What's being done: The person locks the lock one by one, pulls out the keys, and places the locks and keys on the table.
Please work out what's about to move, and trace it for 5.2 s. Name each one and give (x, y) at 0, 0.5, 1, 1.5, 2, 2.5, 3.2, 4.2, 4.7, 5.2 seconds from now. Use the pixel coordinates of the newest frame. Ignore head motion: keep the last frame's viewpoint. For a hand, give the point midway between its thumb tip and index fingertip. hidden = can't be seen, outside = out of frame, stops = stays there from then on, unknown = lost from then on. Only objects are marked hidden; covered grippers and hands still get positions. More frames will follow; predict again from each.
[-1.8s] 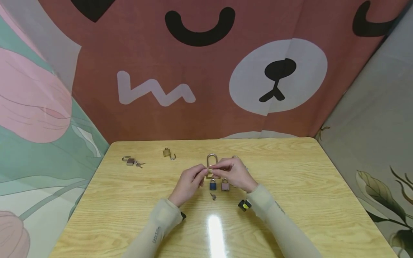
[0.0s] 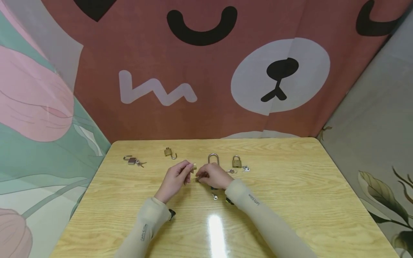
small brass padlock: (194, 167) (197, 167) (198, 166) (198, 175) stops
medium brass padlock: (169, 153) (169, 153) (169, 153) (169, 153) (169, 153) (169, 153) (170, 152) (184, 163) (197, 166) (201, 165)
brass padlock key: (168, 148) (168, 148) (168, 148) (168, 148) (168, 148) (168, 148) (168, 148) (190, 160) hidden hidden
left hand: (195, 169) (197, 168) (195, 166) (197, 176) (198, 177) (181, 161) (176, 163) (181, 160) (189, 160) (195, 162)
right hand: (199, 179) (198, 167) (200, 167) (200, 174) (201, 175) (201, 171) (201, 170) (202, 165) (198, 168) (203, 168)

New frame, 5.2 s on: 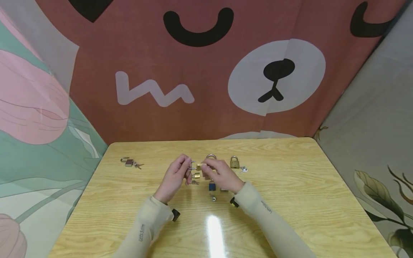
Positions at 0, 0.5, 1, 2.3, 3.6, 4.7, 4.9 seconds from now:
medium brass padlock: (198, 166) (202, 167) (205, 167) (207, 167) (193, 163) stops
left hand: (193, 163) (196, 168) (203, 168) (208, 167) (195, 160) stops
right hand: (201, 169) (206, 169) (208, 169) (210, 170) (202, 165) (200, 162) (197, 160)

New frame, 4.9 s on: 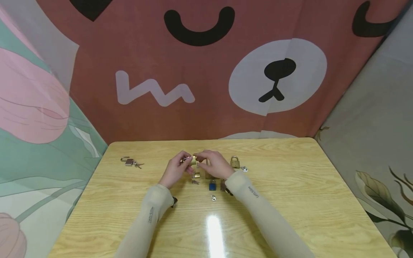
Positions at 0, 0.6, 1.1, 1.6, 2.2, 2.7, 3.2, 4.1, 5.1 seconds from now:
silver padlock: (128, 162) (128, 162) (128, 162) (128, 162) (133, 163) (136, 164) (175, 159) (208, 163) (209, 165)
bunch of silver keys: (137, 165) (137, 165) (137, 165) (137, 165) (137, 165) (144, 165) (180, 162) (215, 170) hidden
left hand: (194, 159) (191, 163) (191, 164) (185, 162) (139, 162) (144, 165) (180, 160) (199, 161) (204, 166)
right hand: (197, 160) (197, 167) (196, 170) (198, 166) (182, 165) (182, 168) (188, 161) (211, 163) (211, 165)

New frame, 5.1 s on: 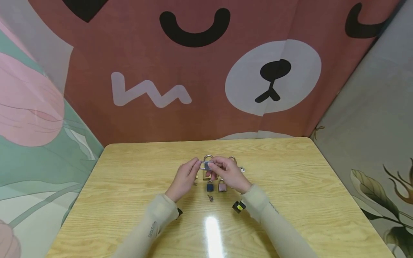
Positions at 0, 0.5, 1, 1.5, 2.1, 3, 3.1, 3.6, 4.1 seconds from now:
silver padlock: (206, 166) (206, 167) (207, 167) (205, 167) (198, 162) (194, 166) (194, 166) (193, 169) (197, 173)
bunch of silver keys: hidden hidden (216, 172) (214, 169) (216, 165) (193, 198) (191, 200) stops
left hand: (202, 167) (206, 166) (206, 164) (205, 164) (198, 161) (195, 164) (194, 165) (193, 167) (196, 172)
right hand: (209, 166) (208, 168) (213, 169) (211, 169) (216, 167) (195, 199) (195, 198) (198, 178) (196, 175)

